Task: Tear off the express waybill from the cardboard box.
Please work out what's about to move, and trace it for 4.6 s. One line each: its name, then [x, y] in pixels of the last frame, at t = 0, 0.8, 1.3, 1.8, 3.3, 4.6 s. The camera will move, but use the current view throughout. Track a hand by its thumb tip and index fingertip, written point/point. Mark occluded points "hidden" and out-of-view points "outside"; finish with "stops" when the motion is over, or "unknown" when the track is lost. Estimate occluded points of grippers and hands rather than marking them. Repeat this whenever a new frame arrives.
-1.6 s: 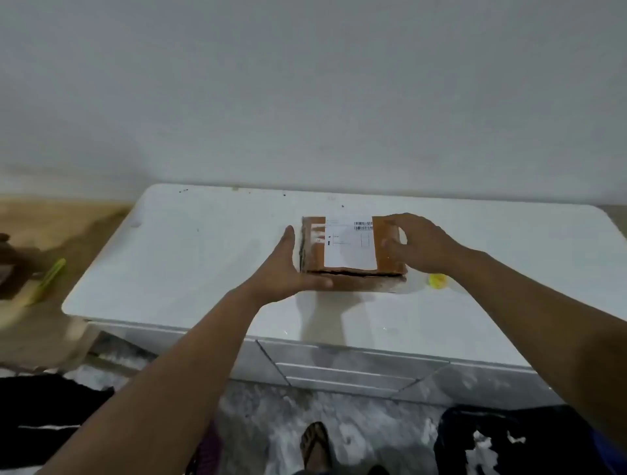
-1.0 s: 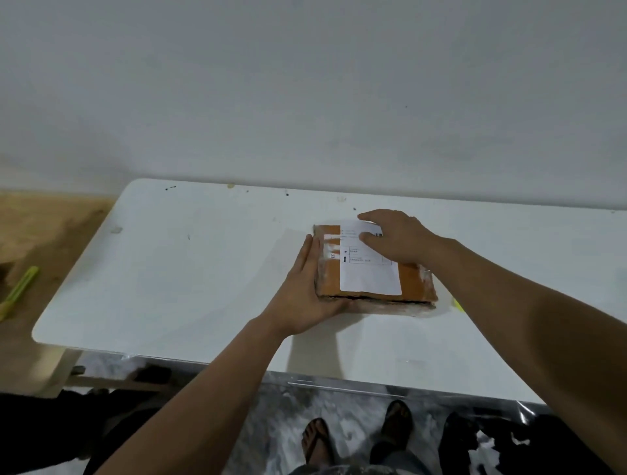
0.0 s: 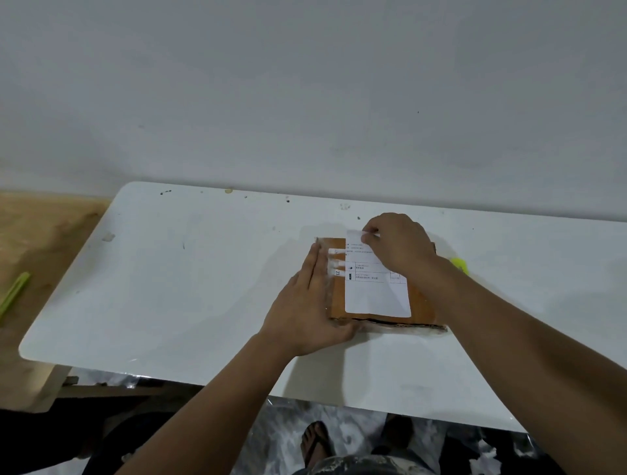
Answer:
white paper waybill: [375, 276] [380, 280] [378, 278] [378, 281] [378, 288] [380, 296]
right hand: [366, 231]/[365, 231] [375, 235]/[370, 239] [387, 238]/[378, 209] [398, 241]/[398, 247] [394, 265]/[383, 258] [390, 272]/[384, 268]

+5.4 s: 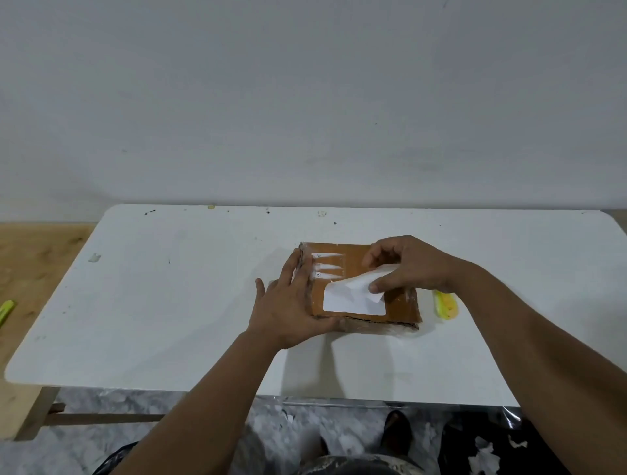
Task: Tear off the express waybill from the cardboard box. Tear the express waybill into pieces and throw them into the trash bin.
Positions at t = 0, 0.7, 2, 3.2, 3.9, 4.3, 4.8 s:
white paper waybill: [357, 292] [354, 299] [381, 265] [625, 414] outside outside outside
left hand: [347, 319]/[306, 246] [346, 315]/[307, 245] [356, 303]/[324, 235] outside outside outside outside
right hand: [371, 290]/[368, 271] [360, 285]/[358, 285] [406, 250]/[401, 250] outside outside outside outside

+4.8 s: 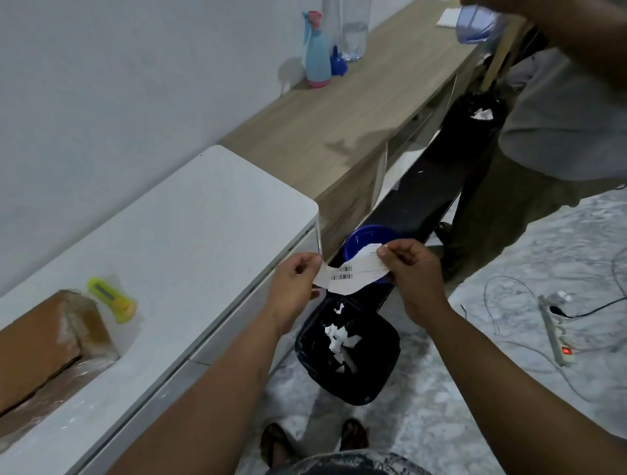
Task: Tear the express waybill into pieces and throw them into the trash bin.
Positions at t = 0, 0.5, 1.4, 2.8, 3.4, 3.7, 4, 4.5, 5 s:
white paper waybill: [352, 271] [338, 291] [332, 291] [347, 291] [343, 291] [335, 290] [330, 287] [352, 275] [348, 302]
left hand: [318, 257]/[324, 261] [338, 280]/[333, 257] [326, 266]/[326, 271] [344, 279]/[341, 270] [348, 268]/[354, 274] [337, 270]/[340, 274] [331, 274]/[333, 277] [329, 274]/[332, 275] [340, 298]/[343, 287]
right hand: [379, 252]/[383, 251] [352, 277]/[359, 245] [341, 293]/[341, 291] [352, 282]/[366, 270] [353, 276]/[351, 275] [346, 285]/[347, 287] [346, 294]/[350, 295] [368, 268]/[370, 261] [345, 295]/[360, 264]

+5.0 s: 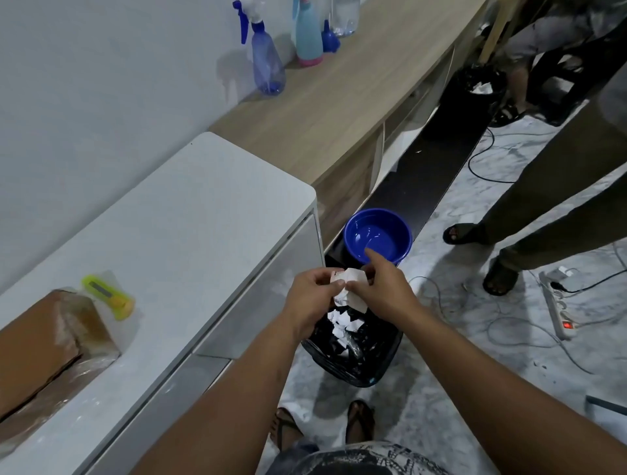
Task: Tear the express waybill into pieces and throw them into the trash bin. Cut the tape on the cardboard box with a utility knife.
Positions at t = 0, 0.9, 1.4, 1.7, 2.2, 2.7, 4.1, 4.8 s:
white paper waybill: [350, 288] [351, 326] [357, 342] [352, 340] [339, 333] [339, 333] hidden hidden
yellow utility knife: [109, 297] [109, 297] [109, 297] [109, 297] [109, 297] [109, 297] [93, 278] [50, 284]
left hand: [342, 285]/[344, 274] [346, 320]/[345, 318] [352, 323]/[350, 321] [345, 324]/[347, 325] [309, 314]/[314, 310] [134, 330]/[144, 317] outside outside
right hand: [347, 282]/[361, 250] [362, 324]/[363, 324] [353, 331]/[360, 328] [358, 330]/[358, 326] [346, 309]/[341, 308] [206, 298]/[198, 301] [113, 295]/[114, 293] [59, 289]/[78, 300]

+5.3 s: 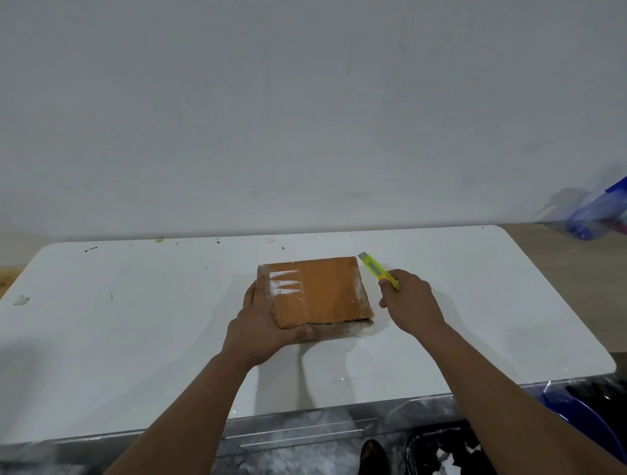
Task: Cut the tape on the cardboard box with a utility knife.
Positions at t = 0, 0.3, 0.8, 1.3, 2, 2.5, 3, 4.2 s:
yellow utility knife: [381, 273] [378, 275] [375, 275] [375, 278] [385, 293] [395, 305] [400, 311] [396, 281]
left hand: [317, 331]/[262, 263] [317, 331]/[261, 263] [317, 329]/[261, 265] [315, 325]/[259, 265] [315, 322]/[261, 265] [313, 319]/[263, 263] [316, 324]/[263, 264] [352, 327]/[327, 253]
right hand: [386, 278]/[383, 289] [381, 280]/[381, 289] [385, 282]/[391, 292] [391, 288]/[390, 290] [401, 300]/[401, 304] [409, 312]/[413, 321] [416, 316]/[419, 326] [405, 290]/[395, 294]

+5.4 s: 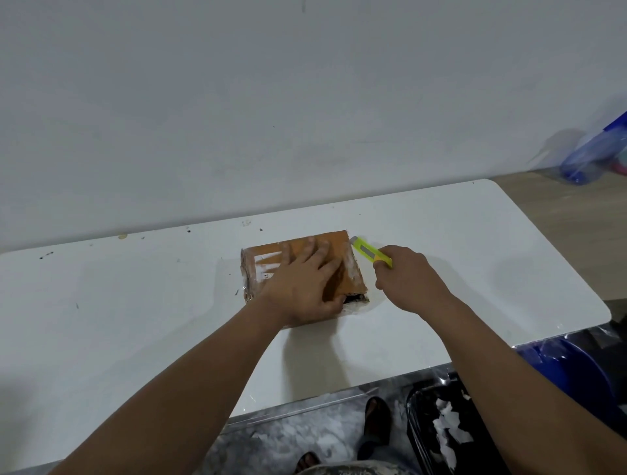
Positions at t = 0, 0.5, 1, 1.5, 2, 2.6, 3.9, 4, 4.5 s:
yellow utility knife: [375, 255] [381, 258] [399, 287] [403, 283] [399, 285] [387, 271] [386, 269] [392, 268] [406, 269]
left hand: [343, 295]/[337, 254] [337, 284]/[342, 259] [330, 286]/[328, 276] [327, 288]/[327, 278] [332, 285]/[334, 274] [329, 289]/[328, 281] [330, 282]/[326, 279] [330, 283]/[327, 280] [339, 295]/[332, 276]
right hand: [383, 259]/[377, 269] [389, 264]/[380, 270] [404, 294]/[394, 282] [411, 289]/[403, 277] [403, 289]/[394, 276] [396, 274]/[385, 264] [400, 261]/[394, 278] [405, 260]/[390, 275] [410, 269]/[400, 276]

